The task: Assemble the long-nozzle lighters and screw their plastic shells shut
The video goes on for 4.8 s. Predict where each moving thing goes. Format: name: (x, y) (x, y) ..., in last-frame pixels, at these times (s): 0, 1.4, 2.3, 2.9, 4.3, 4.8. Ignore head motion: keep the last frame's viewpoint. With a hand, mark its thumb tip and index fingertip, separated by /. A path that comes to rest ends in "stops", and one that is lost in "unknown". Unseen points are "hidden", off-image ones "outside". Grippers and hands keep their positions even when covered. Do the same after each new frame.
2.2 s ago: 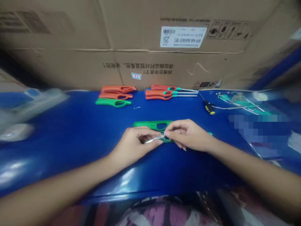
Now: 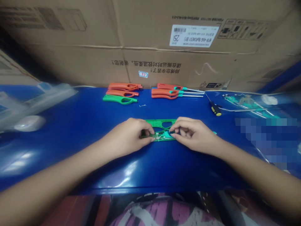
green plastic shell cover: (159, 123) (159, 123) (159, 123) (159, 123) (162, 122) (162, 135)
left hand: (153, 139)/(154, 136) (160, 133)/(157, 135) (160, 133)/(157, 136) (161, 142)/(163, 144) (155, 128)/(158, 116) (153, 142)/(154, 136)
right hand: (173, 135)/(171, 134) (172, 138)/(171, 138) (171, 138)/(168, 139) (175, 139)/(170, 140) (177, 121)/(178, 123) (171, 140)/(168, 130)

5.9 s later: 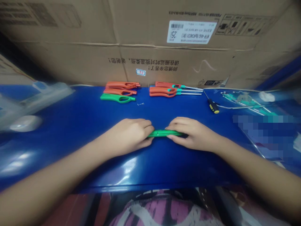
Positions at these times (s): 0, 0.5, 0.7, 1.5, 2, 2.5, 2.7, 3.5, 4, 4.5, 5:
green lighter body with long metal nozzle: (161, 135) (162, 131) (164, 127) (163, 130) (165, 135) (163, 124) (162, 124) (154, 119) (157, 127) (159, 132) (159, 124)
green plastic shell cover: (160, 132) (162, 129) (164, 125) (163, 128) (165, 133) (164, 122) (162, 122) (154, 117) (156, 125) (158, 131) (159, 123)
teal nozzle collar: (213, 128) (213, 126) (216, 120) (225, 124) (219, 132) (221, 120) (211, 118) (186, 112) (175, 126) (178, 130) (180, 120)
left hand: (152, 139)/(150, 135) (157, 134)/(152, 134) (156, 132)/(154, 128) (160, 139)/(162, 121) (162, 141)/(162, 136) (158, 129)/(159, 124) (158, 130)/(159, 122) (151, 123)/(151, 122) (159, 132)/(152, 139) (160, 138)/(156, 139) (156, 127)/(158, 120)
right hand: (170, 138)/(165, 134) (172, 134)/(172, 131) (176, 128)/(177, 125) (179, 124)/(184, 129) (172, 139)/(166, 135) (178, 126)/(178, 125) (178, 126)/(182, 128) (188, 113)/(185, 113) (178, 127)/(175, 126) (179, 131)/(176, 131) (178, 122)/(180, 121)

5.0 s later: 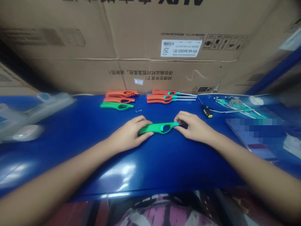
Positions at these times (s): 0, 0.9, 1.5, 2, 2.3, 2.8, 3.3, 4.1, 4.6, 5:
green lighter body with long metal nozzle: (157, 129) (158, 129) (161, 134) (158, 137) (160, 136) (170, 138) stops
green plastic shell cover: (156, 128) (157, 128) (161, 133) (158, 135) (160, 134) (170, 137) stops
teal nozzle collar: (176, 124) (177, 125) hidden hidden hidden (191, 130) hidden hidden hidden hidden
black and yellow screwdriver: (206, 110) (206, 109) (155, 112) (143, 114) (149, 108) (189, 104) (180, 113) (180, 113) (184, 111) (173, 115)
small silver screw: hidden hidden hidden (131, 112) (131, 111) (161, 120) (160, 133) (159, 136) (160, 140) (159, 142)
left hand: (153, 133)/(155, 125) (148, 133)/(151, 126) (153, 142)/(156, 134) (152, 144)/(154, 137) (153, 145)/(155, 136) (160, 146)/(164, 135) (160, 142)/(160, 126) (159, 139)/(160, 140) (162, 143)/(162, 144) (163, 146)/(163, 144)
right hand: (174, 126)/(176, 126) (203, 114)/(206, 109) (161, 115)/(157, 111) (150, 118)/(148, 111) (158, 109)/(156, 105) (198, 90)/(192, 100) (180, 104)/(182, 109) (180, 104)/(182, 108) (176, 118)/(186, 92) (171, 132)/(177, 93)

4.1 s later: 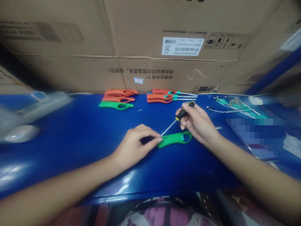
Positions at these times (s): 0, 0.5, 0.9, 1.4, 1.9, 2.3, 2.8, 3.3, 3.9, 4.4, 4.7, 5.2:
black and yellow screwdriver: (182, 113) (191, 112) (183, 116) (181, 117) (177, 118) (176, 117) (175, 117) (176, 121) (178, 119) (172, 116) (172, 118) (170, 121)
small silver screw: (160, 137) (162, 141) (162, 144) hidden hidden hidden hidden hidden hidden hidden hidden hidden
left hand: (161, 140)/(161, 141) (163, 144)/(164, 145) (165, 147)/(165, 145) (162, 150)/(166, 136) (162, 148)/(167, 137) stops
right hand: (182, 103)/(184, 108) (179, 118)/(191, 92) (176, 133)/(185, 93) (173, 129)/(181, 102) (170, 133)/(177, 106) (168, 133)/(173, 105) (165, 131)/(172, 101) (167, 130)/(165, 105) (174, 122)/(170, 106) (177, 119)/(163, 100) (175, 117)/(164, 103) (174, 119)/(161, 106)

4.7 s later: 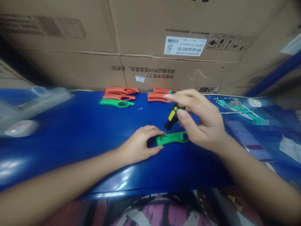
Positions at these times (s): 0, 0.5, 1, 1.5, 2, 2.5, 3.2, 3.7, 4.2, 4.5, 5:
right hand: (177, 116)/(166, 101) (175, 117)/(163, 104) (169, 123)/(166, 106) (176, 115)/(162, 102) (169, 122)/(166, 105) (176, 115)/(163, 99) (177, 115)/(160, 104) (173, 118)/(164, 104) (172, 122)/(159, 106) (168, 126)/(162, 113) (177, 116)/(159, 105)

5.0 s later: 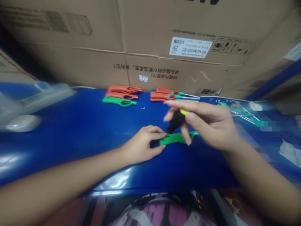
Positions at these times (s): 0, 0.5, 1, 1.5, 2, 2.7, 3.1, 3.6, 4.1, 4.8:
right hand: (183, 116)/(166, 105) (175, 120)/(172, 108) (180, 115)/(166, 101) (173, 124)/(168, 113) (177, 121)/(163, 108) (178, 118)/(165, 108) (181, 115)/(165, 103) (178, 123)/(162, 113) (173, 127)/(166, 111) (177, 121)/(164, 105)

